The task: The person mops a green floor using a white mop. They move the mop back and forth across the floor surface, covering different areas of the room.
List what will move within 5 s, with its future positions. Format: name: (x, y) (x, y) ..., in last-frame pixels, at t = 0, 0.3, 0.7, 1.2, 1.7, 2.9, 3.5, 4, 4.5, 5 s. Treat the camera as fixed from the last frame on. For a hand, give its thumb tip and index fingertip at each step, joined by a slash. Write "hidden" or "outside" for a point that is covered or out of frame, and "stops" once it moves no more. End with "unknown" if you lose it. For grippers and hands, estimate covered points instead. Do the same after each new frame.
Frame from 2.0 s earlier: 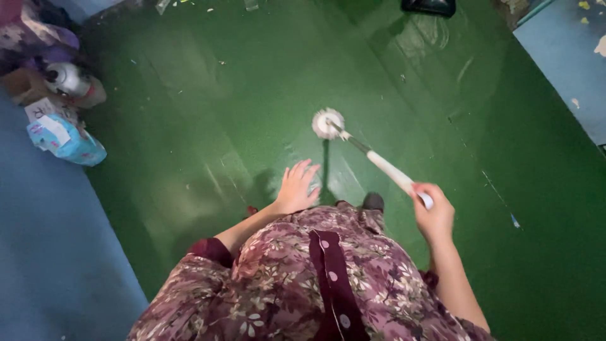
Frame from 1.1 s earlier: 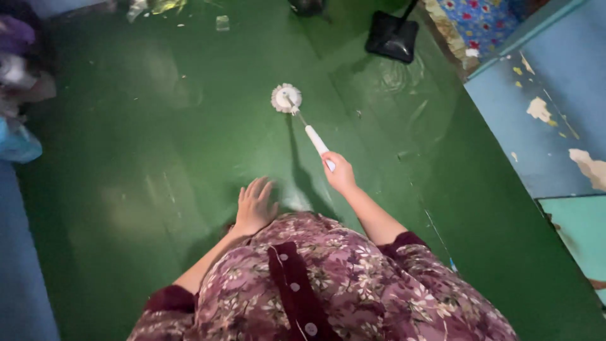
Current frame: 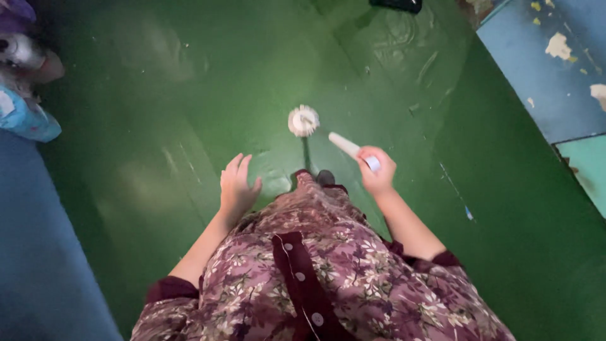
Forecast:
white spin mop: (331, 137) (310, 109) (312, 152) (306, 111) (323, 40) (296, 154) (305, 82) (296, 49) (299, 129) (309, 168)
left hand: (258, 181)/(249, 156) (259, 184)/(250, 159) (250, 185)/(240, 162) (254, 170)/(241, 146) (255, 162)/(235, 145) (248, 167)/(241, 143) (239, 177)/(220, 160) (249, 178)/(232, 160) (248, 177)/(240, 153) (250, 174)/(249, 151)
right hand: (358, 158)/(361, 158) (329, 148)/(328, 144) (353, 192)/(352, 189) (335, 141)/(333, 137) (344, 65)/(344, 61) (336, 203)/(332, 199) (334, 108)/(332, 104) (316, 80)/(314, 77) (338, 171)/(334, 165) (360, 215)/(355, 209)

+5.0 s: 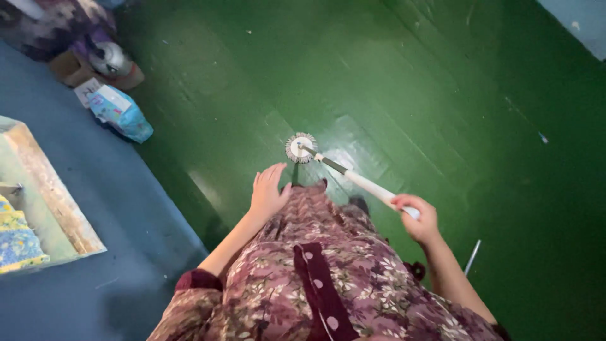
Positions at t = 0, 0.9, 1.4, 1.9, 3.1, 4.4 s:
white spin mop: (346, 172) (356, 159) (328, 134) (356, 168) (298, 76) (306, 142)
left hand: (290, 187)/(286, 165) (297, 203)/(287, 185) (306, 178)/(296, 159) (285, 206)/(279, 188) (282, 174)/(268, 160) (292, 182)/(286, 162)
right hand: (404, 215)/(398, 210) (406, 195)/(401, 191) (355, 163)/(352, 158) (402, 206)/(398, 201) (315, 108)/(311, 104) (334, 170)/(333, 166)

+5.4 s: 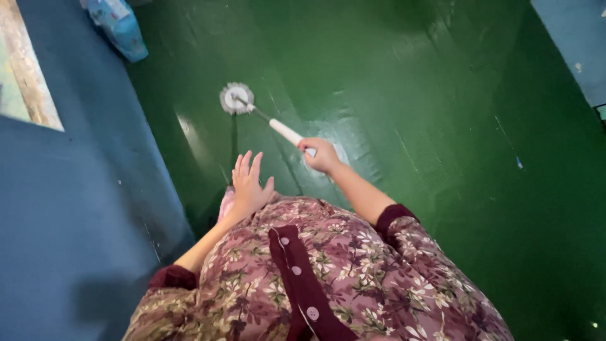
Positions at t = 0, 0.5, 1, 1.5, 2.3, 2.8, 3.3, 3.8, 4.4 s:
white spin mop: (271, 121) (318, 171) (316, 159) (311, 97) (354, 161) (312, 113) (302, 88) (287, 95) (333, 166)
left hand: (271, 181)/(261, 154) (270, 183)/(265, 156) (266, 184)/(265, 157) (269, 187)/(269, 160) (277, 179)/(275, 148) (271, 162)/(258, 129) (245, 157)/(228, 127) (254, 165)/(248, 134) (267, 162)/(260, 132)
right hand: (306, 154)/(302, 151) (372, 223)/(367, 220) (357, 216)/(353, 212) (324, 130)/(326, 126) (413, 208)/(415, 206) (330, 152)/(331, 146) (315, 118)/(312, 112) (308, 135)/(307, 134) (386, 213)/(378, 211)

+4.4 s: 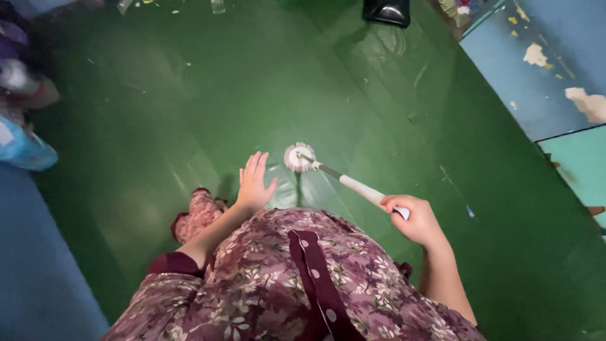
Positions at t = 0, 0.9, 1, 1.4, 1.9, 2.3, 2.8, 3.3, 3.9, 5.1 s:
white spin mop: (341, 178) (309, 126) (307, 130) (306, 156) (312, 149) (311, 125) (309, 119) (335, 152) (310, 98) (302, 149)
left hand: (275, 182)/(267, 154) (274, 180)/(263, 155) (277, 174)/(264, 149) (278, 176)/(273, 150) (279, 177)/(272, 151) (282, 176)/(273, 150) (284, 178)/(274, 152) (283, 177)/(269, 152) (268, 187)/(253, 164) (273, 192)/(266, 166)
right hand: (394, 216)/(388, 215) (326, 174)/(323, 168) (329, 177)/(326, 172) (343, 198)/(342, 197) (351, 189)/(348, 187) (337, 163)/(335, 161) (339, 155)/(337, 155) (381, 190)/(378, 191) (334, 125)/(333, 124) (326, 189)/(324, 188)

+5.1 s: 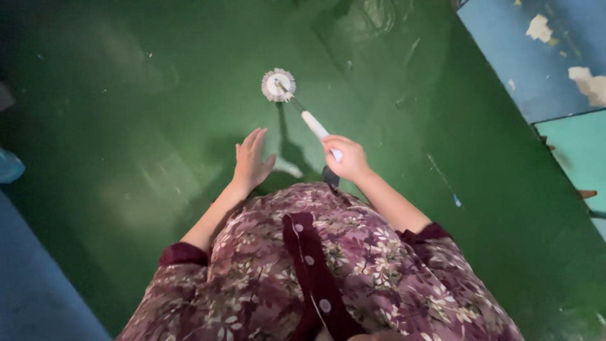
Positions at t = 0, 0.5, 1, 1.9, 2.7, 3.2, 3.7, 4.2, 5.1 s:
white spin mop: (304, 113) (309, 86) (315, 99) (314, 141) (320, 75) (311, 51) (307, 134) (297, 136) (313, 152)
left hand: (273, 158)/(266, 131) (280, 158)/(269, 131) (288, 164)/(279, 139) (280, 176)/(272, 152) (283, 164)/(269, 139) (291, 161)/(278, 140) (281, 165)/(278, 138) (267, 174)/(265, 148) (285, 191)/(278, 167)
right hand: (329, 155)/(327, 154) (330, 132)/(328, 127) (330, 142)/(330, 140) (353, 189)/(350, 186) (347, 107)/(341, 102) (330, 96)/(328, 91) (351, 185)/(347, 181) (335, 181)/(331, 179) (367, 196)/(362, 193)

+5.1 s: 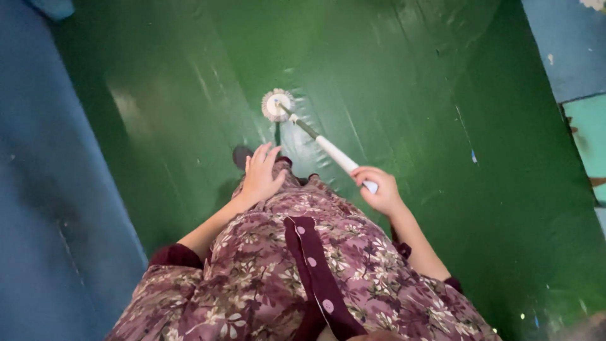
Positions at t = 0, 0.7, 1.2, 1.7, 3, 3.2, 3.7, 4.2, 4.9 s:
white spin mop: (317, 138) (291, 98) (290, 138) (288, 102) (274, 86) (286, 121) (274, 116) (223, 70) (244, 60)
left hand: (283, 173)/(280, 148) (248, 176)/(243, 151) (233, 181)/(227, 155) (222, 170)/(215, 146) (211, 125)/(206, 96) (208, 124)/(205, 95) (201, 136)/(201, 109) (222, 145)/(219, 116) (220, 145)/(213, 117)
right hand: (363, 190)/(358, 187) (310, 143)/(307, 138) (329, 185)/(326, 182) (319, 131)/(315, 128) (309, 134)/(305, 126) (333, 175)/(327, 166) (324, 165)/(320, 157) (259, 115)/(254, 108) (290, 81)/(286, 78)

